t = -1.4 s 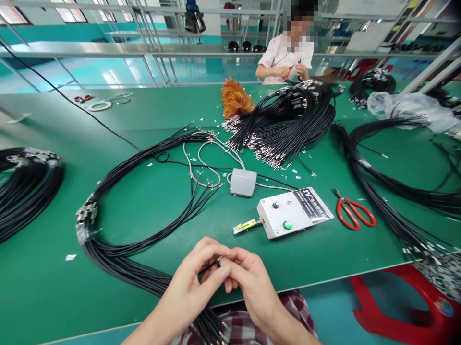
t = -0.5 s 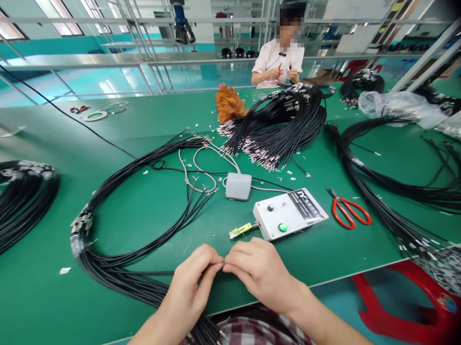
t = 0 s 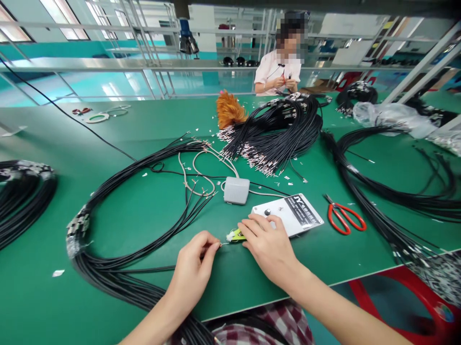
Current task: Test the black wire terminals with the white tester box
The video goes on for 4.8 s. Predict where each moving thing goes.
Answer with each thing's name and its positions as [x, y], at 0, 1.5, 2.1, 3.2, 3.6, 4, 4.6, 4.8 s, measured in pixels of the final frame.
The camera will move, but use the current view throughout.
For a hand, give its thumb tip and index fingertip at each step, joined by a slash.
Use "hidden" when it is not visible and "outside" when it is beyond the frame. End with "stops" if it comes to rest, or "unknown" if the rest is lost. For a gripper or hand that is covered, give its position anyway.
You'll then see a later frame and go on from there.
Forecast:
black cable with stripped end: [218, 245] [221, 236] [213, 236] hidden hidden hidden hidden hidden
left hand: [217, 242]/[219, 252] [221, 232]/[222, 241] [213, 234]/[213, 239] unknown
right hand: [243, 233]/[239, 226] [263, 235]/[260, 228] [280, 253]/[277, 252] [267, 264]/[260, 266] [274, 258]/[262, 265] unknown

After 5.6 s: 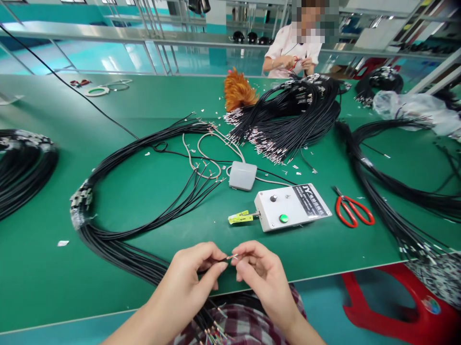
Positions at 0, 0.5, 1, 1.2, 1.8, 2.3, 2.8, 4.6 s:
black cable with stripped end: [224, 259] [221, 252] [223, 245] [224, 247] [222, 225] [225, 219] [225, 218] hidden
left hand: [225, 262]/[227, 273] [226, 252]/[232, 249] [228, 239]/[222, 248] [228, 244]/[225, 253] [224, 224]/[224, 230] [225, 218]/[226, 225] [226, 217]/[226, 223] unknown
right hand: [237, 259]/[234, 256] [224, 250]/[226, 258] [243, 247]/[237, 246] [225, 254]/[232, 257] [244, 218]/[244, 215] [244, 216]/[247, 220] [251, 218]/[249, 209] unknown

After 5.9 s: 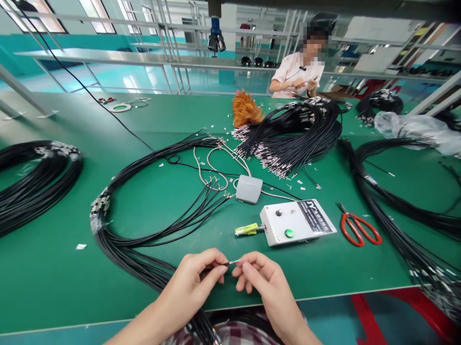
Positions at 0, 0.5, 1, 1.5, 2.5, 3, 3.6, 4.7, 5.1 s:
black cable with stripped end: [227, 264] [225, 261] [224, 260] [224, 259] [230, 253] [236, 249] [233, 232] [234, 231] [225, 233]
left hand: [227, 264]/[230, 274] [225, 262]/[226, 275] [226, 263]/[228, 274] [225, 263]/[227, 271] [226, 254]/[230, 262] [231, 246]/[234, 258] [232, 230]/[233, 238] [233, 230]/[234, 237] [225, 238]/[225, 237]
right hand: [242, 262]/[237, 268] [237, 262]/[236, 267] [236, 256]/[234, 264] [235, 260]/[230, 260] [237, 254]/[232, 260] [243, 246]/[243, 251] [252, 228]/[253, 232] [295, 251]/[291, 256] [293, 257]/[288, 258]

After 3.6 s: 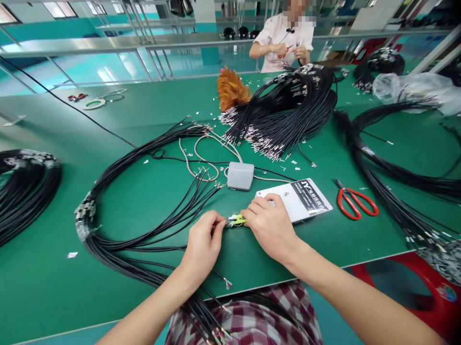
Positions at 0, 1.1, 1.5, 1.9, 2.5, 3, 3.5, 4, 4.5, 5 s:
black cable with stripped end: [225, 222] [227, 221] [218, 225] [180, 200] hidden hidden hidden hidden hidden hidden
black cable with stripped end: [220, 276] [220, 276] [220, 276] [220, 276] [219, 230] [220, 246] [214, 245] [214, 244] [212, 242] [222, 242]
left hand: [223, 221]/[226, 228] [225, 220]/[227, 227] [217, 230]/[218, 228] [185, 212]/[181, 223] [212, 221]/[218, 213] [216, 250]/[222, 252] [216, 249]/[217, 256] [214, 249]/[214, 256] [213, 247]/[211, 253] [222, 242]/[222, 245]
right hand: [245, 216]/[247, 220] [289, 234]/[285, 240] [287, 240]/[282, 243] [273, 254]/[264, 254] [273, 253]/[262, 253] [229, 252]/[230, 248] [219, 248]/[222, 244] [217, 240]/[218, 244] [215, 242]/[217, 243] [223, 244]/[225, 254]

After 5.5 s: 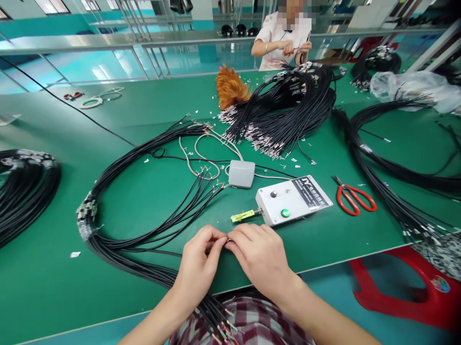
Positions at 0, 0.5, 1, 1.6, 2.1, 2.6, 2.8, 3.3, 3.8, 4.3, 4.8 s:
black cable with stripped end: [227, 239] [226, 226] [228, 219] [230, 219] [224, 225] [220, 237] [221, 245] hidden hidden hidden hidden
black cable with stripped end: hidden hidden hidden hidden hidden hidden hidden hidden hidden [216, 283] [232, 252]
left hand: [224, 237]/[227, 245] [224, 224]/[226, 231] [228, 217]/[229, 224] [229, 217]/[230, 223] [223, 223]/[224, 229] [217, 241]/[222, 245] [217, 243]/[221, 252] [192, 179]/[192, 170] [198, 273]/[208, 277] [210, 280]/[215, 290] [227, 253]/[229, 263]
right hand: [231, 240]/[231, 240] [247, 219]/[242, 211] [247, 211]/[246, 215] [278, 216]/[271, 211] [293, 223]/[288, 224] [262, 252]/[253, 253] [260, 251]/[252, 251] [260, 249]/[252, 249] [259, 250]/[251, 250] [259, 250]/[250, 250] [259, 248]/[251, 243]

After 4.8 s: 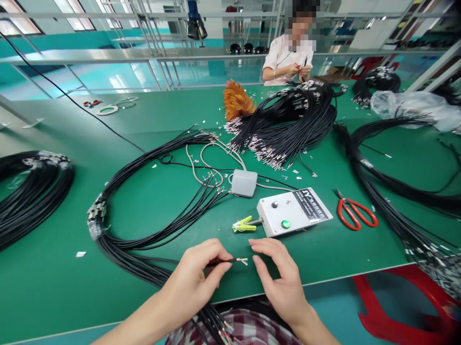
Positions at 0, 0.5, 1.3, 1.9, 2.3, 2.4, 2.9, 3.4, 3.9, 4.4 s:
black cable with stripped end: [232, 260] [230, 251] [230, 248] [227, 237] [229, 227] [229, 227] [230, 227] [225, 230] hidden hidden
left hand: [227, 260]/[229, 270] [232, 255]/[228, 261] [229, 243]/[227, 251] [227, 237]/[226, 244] [230, 226]/[229, 231] [230, 225]/[230, 231] [230, 225]/[230, 231] [225, 227]/[224, 233] [193, 185]/[188, 174] [217, 300]/[222, 315]
right hand: [258, 258]/[251, 252] [238, 246]/[238, 252] [245, 247]/[241, 251] [245, 233]/[244, 227] [245, 225]/[249, 227] [246, 225]/[249, 227] [259, 227]/[257, 219] [289, 236]/[289, 241] [272, 257]/[264, 255] [272, 258]/[265, 256]

